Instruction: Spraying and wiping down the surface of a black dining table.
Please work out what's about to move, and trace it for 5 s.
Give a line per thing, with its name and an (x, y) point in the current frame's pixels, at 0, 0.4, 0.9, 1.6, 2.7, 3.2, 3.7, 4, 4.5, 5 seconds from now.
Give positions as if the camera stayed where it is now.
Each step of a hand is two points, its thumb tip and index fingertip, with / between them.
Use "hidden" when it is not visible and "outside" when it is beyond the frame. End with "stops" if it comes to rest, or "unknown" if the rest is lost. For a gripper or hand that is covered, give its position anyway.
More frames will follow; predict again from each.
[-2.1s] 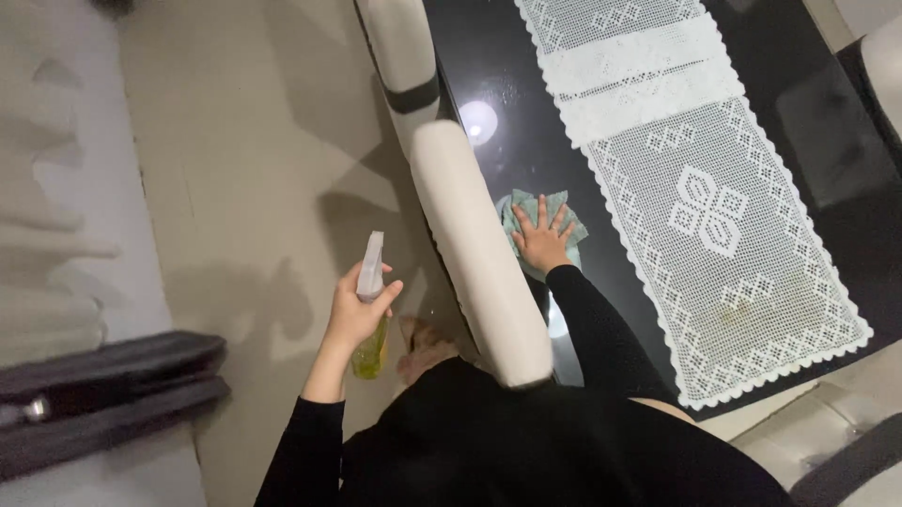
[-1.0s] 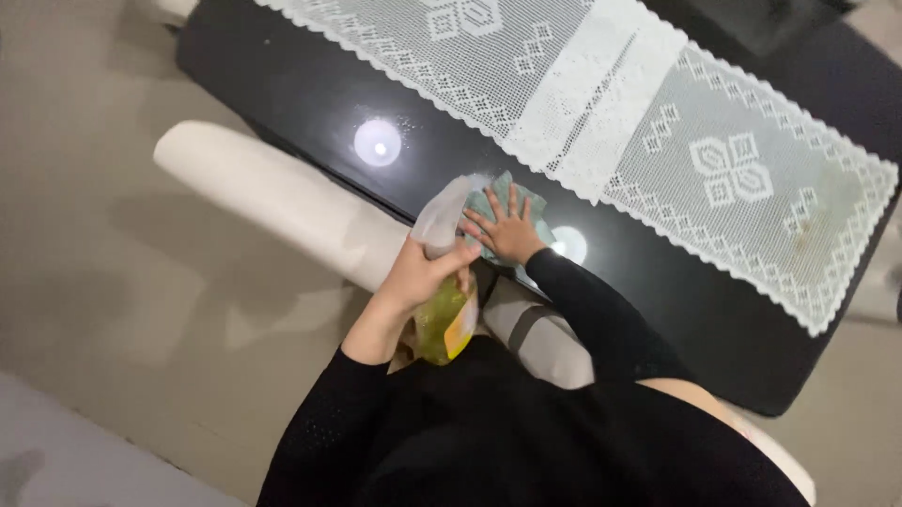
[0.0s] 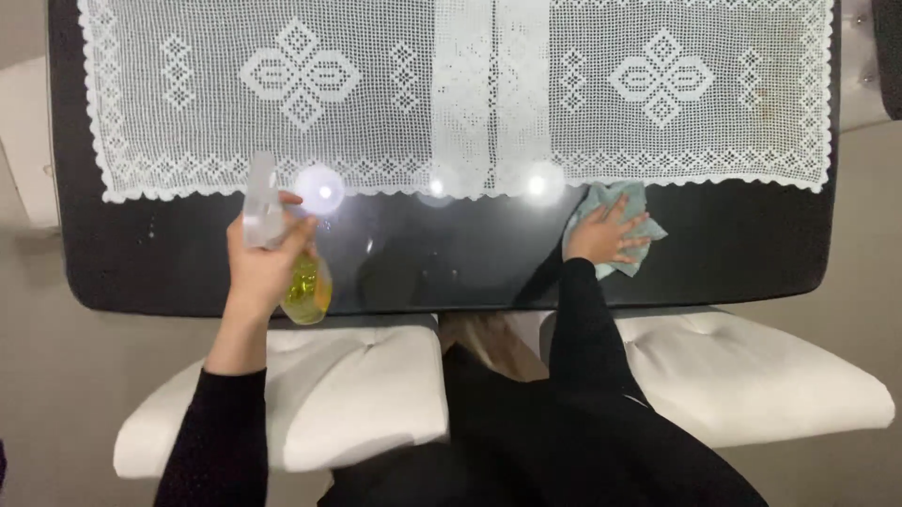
spray bottle with yellow liquid: (289, 256) (262, 243) (50, 311) (42, 371) outside outside outside outside outside outside
light green cleaning cloth: (615, 228) (404, 197) (484, 214) (277, 275) (102, 188) (152, 253) (203, 128) (256, 167) (129, 53) (231, 118)
left hand: (319, 227)/(306, 209) (276, 202)/(264, 190) (58, 276)/(34, 263) (49, 341)/(41, 329) outside outside (11, 174)/(6, 160) (5, 144)/(0, 132) outside (10, 34)/(7, 22)
right hand: (597, 204)/(624, 189) (380, 203)/(382, 172) (454, 217)/(469, 185) (275, 299)/(243, 288) (89, 208)/(60, 176) (131, 255)/(126, 223) (183, 129)/(187, 97) (237, 169)/(243, 137) (106, 63)/(99, 32) (210, 120)/(230, 109)

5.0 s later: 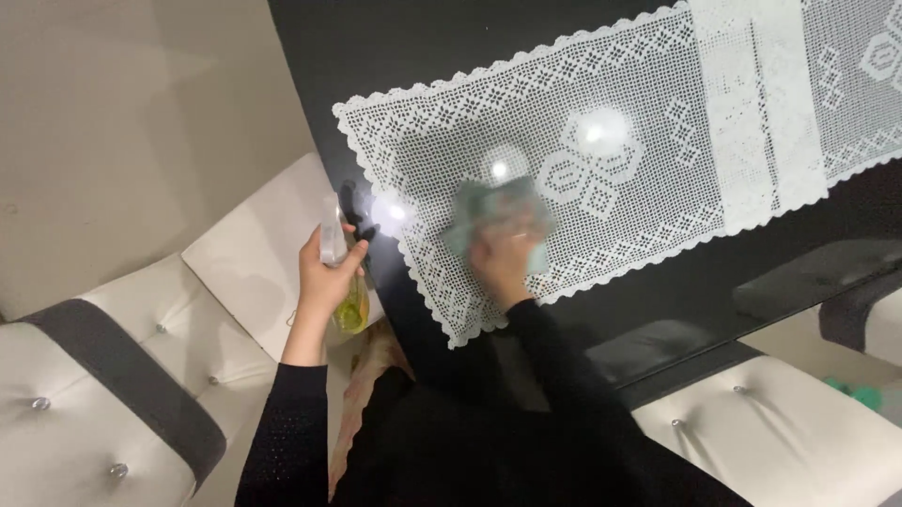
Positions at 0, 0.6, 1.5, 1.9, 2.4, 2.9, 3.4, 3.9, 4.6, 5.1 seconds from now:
spray bottle with yellow liquid: (344, 282) (322, 238) (336, 169) (305, 160) (285, 157) (277, 172) (286, 172) (293, 204) (313, 245) (339, 299)
light green cleaning cloth: (499, 225) (524, 93) (477, 121) (522, 25) (412, 47) outside outside (307, 45) (478, 75) (588, 154)
left hand: (365, 244)/(353, 232) (342, 199)/(329, 187) (363, 128)/(349, 117) (323, 108)/(310, 101) (302, 101)/(287, 96) (290, 121)/(278, 118) (300, 122)/(288, 117) (306, 156)/(295, 150) (329, 200)/(317, 195) (361, 246)/(349, 239)
right hand: (482, 235)/(488, 215) (495, 103)/(502, 64) (460, 130)/(466, 100) (497, 26)/outside (393, 67)/(386, 32) outside outside (300, 74)/(281, 34) (452, 76)/(472, 39) (571, 152)/(588, 133)

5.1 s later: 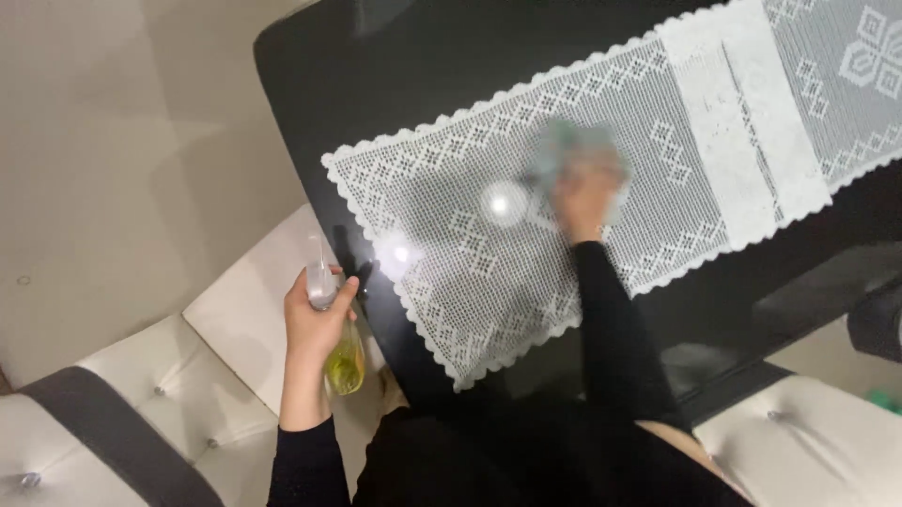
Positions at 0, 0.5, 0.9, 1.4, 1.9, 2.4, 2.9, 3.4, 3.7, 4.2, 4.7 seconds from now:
spray bottle with yellow liquid: (335, 335) (350, 409) (374, 435) (388, 464) outside (478, 485) (631, 497) (703, 350) (735, 264) (745, 254) (722, 281)
light green cleaning cloth: (578, 169) (406, 265) (629, 254) (453, 373) (585, 343) (505, 368) (781, 263) (689, 317) (721, 218) (767, 191) (684, 281)
left hand: (355, 279)/(343, 273) (366, 350)/(352, 343) (389, 379)/(376, 370) (415, 413)/(402, 401) (409, 464)/(395, 450) (498, 442)/(479, 427) (641, 436)/(616, 420) (735, 301)/(707, 289) (771, 210)/(733, 195) (768, 205)/(726, 197) (741, 230)/(707, 223)
right hand: (560, 168)/(575, 149) (396, 274)/(395, 256) (613, 263)/(613, 239) (431, 410)/(418, 379) (556, 347)/(571, 314) (510, 406)/(481, 387) (759, 284)/(749, 247) (688, 351)/(663, 331) (717, 245)/(706, 217) (744, 211)/(744, 177) (668, 322)/(647, 288)

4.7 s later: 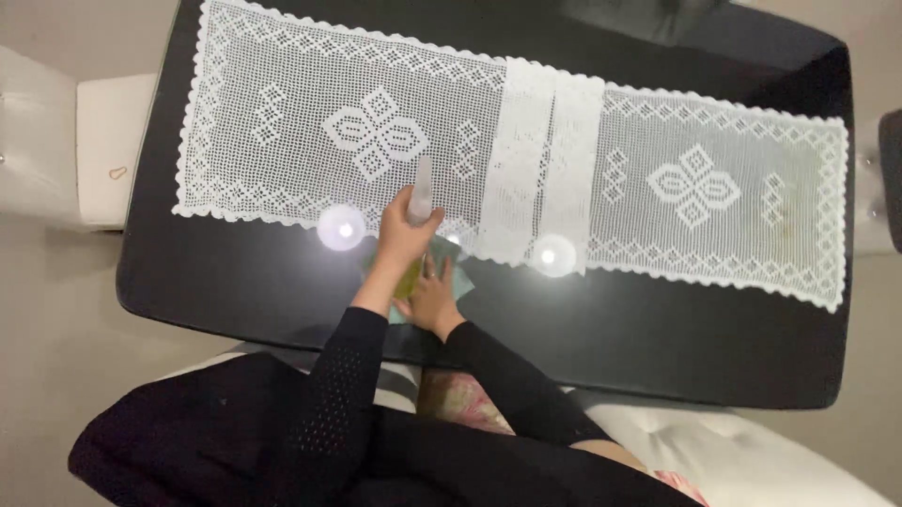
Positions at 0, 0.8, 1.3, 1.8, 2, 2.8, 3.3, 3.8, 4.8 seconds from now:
spray bottle with yellow liquid: (413, 251) (394, 197) (405, 147) (447, 116) (456, 85) (402, 101) (454, 103) (465, 135) (413, 219)
light green cleaning cloth: (431, 279) (536, 128) (491, 41) (483, 68) (478, 8) outside outside (639, 72) (653, 164)
left hand: (441, 210)/(427, 197) (406, 163)/(393, 156) (415, 118)/(402, 108) (465, 86)/(454, 78) (476, 60)/(466, 47) (413, 79)/(404, 65) (462, 80)/(453, 68) (474, 109)/(465, 99) (420, 184)/(409, 173)
right hand: (395, 301)/(398, 265) (516, 140)/(519, 110) (477, 50)/(473, 27) (464, 88)/(462, 56) (457, 20)/outside outside (530, 6)/outside (626, 62)/(646, 59) (641, 149)/(681, 153)

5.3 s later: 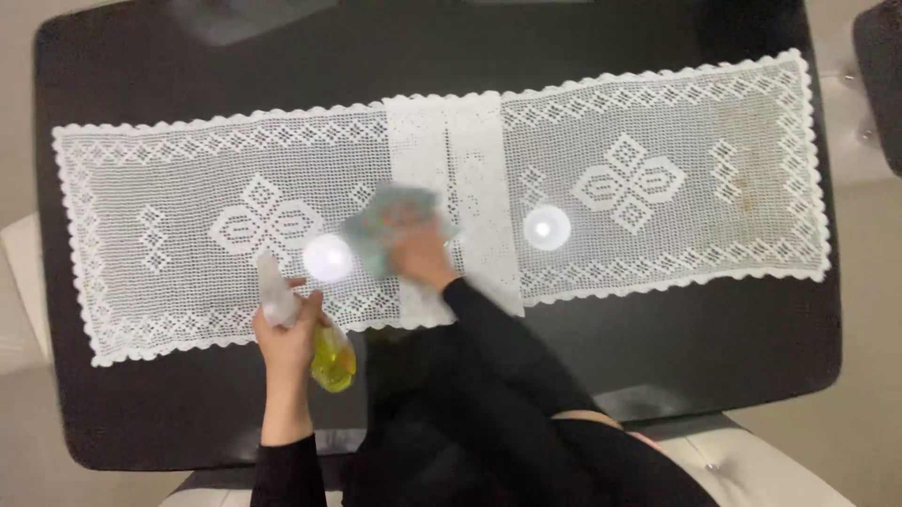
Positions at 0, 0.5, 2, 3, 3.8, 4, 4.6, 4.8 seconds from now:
spray bottle with yellow liquid: (314, 335) (312, 353) (273, 471) (217, 471) outside outside outside (180, 499)
light green cleaning cloth: (395, 230) (593, 236) (443, 358) (381, 339) (276, 301) (231, 234) (300, 306) (510, 269)
left hand: (318, 294)/(304, 283) (315, 311)/(299, 299) (288, 427)/(271, 412) (209, 420)/(193, 417) (76, 498)/(62, 493) outside (133, 464)/(114, 463) (181, 442)/(164, 434)
right hand: (386, 255)/(373, 230) (578, 219)/(617, 215) (423, 376)/(428, 351) (385, 352)/(367, 336) (278, 317)/(260, 292) (225, 253)/(202, 240) (293, 328)/(277, 306) (480, 279)/(490, 251)

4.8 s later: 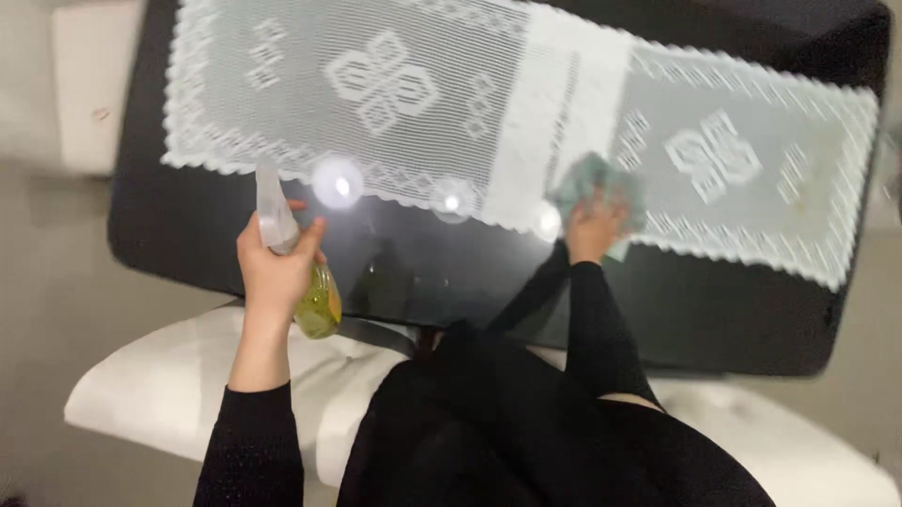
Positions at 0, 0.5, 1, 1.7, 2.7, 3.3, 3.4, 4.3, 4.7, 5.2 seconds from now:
spray bottle with yellow liquid: (304, 275) (419, 262) (568, 163) (536, 122) (407, 287) outside outside outside outside outside
light green cleaning cloth: (598, 200) (427, 282) (762, 205) (514, 75) (530, 214) (112, 331) outside outside outside outside
left hand: (322, 220)/(304, 209) (448, 221)/(438, 209) (593, 133)/(584, 119) (550, 94)/(542, 77) (451, 241)/(433, 210) outside outside outside outside outside
right hand: (566, 202)/(583, 180) (416, 303)/(413, 287) (728, 202)/(755, 193) (489, 107)/(482, 77) (515, 220)/(524, 198) (149, 329)/(62, 301) (53, 413)/outside outside outside outside

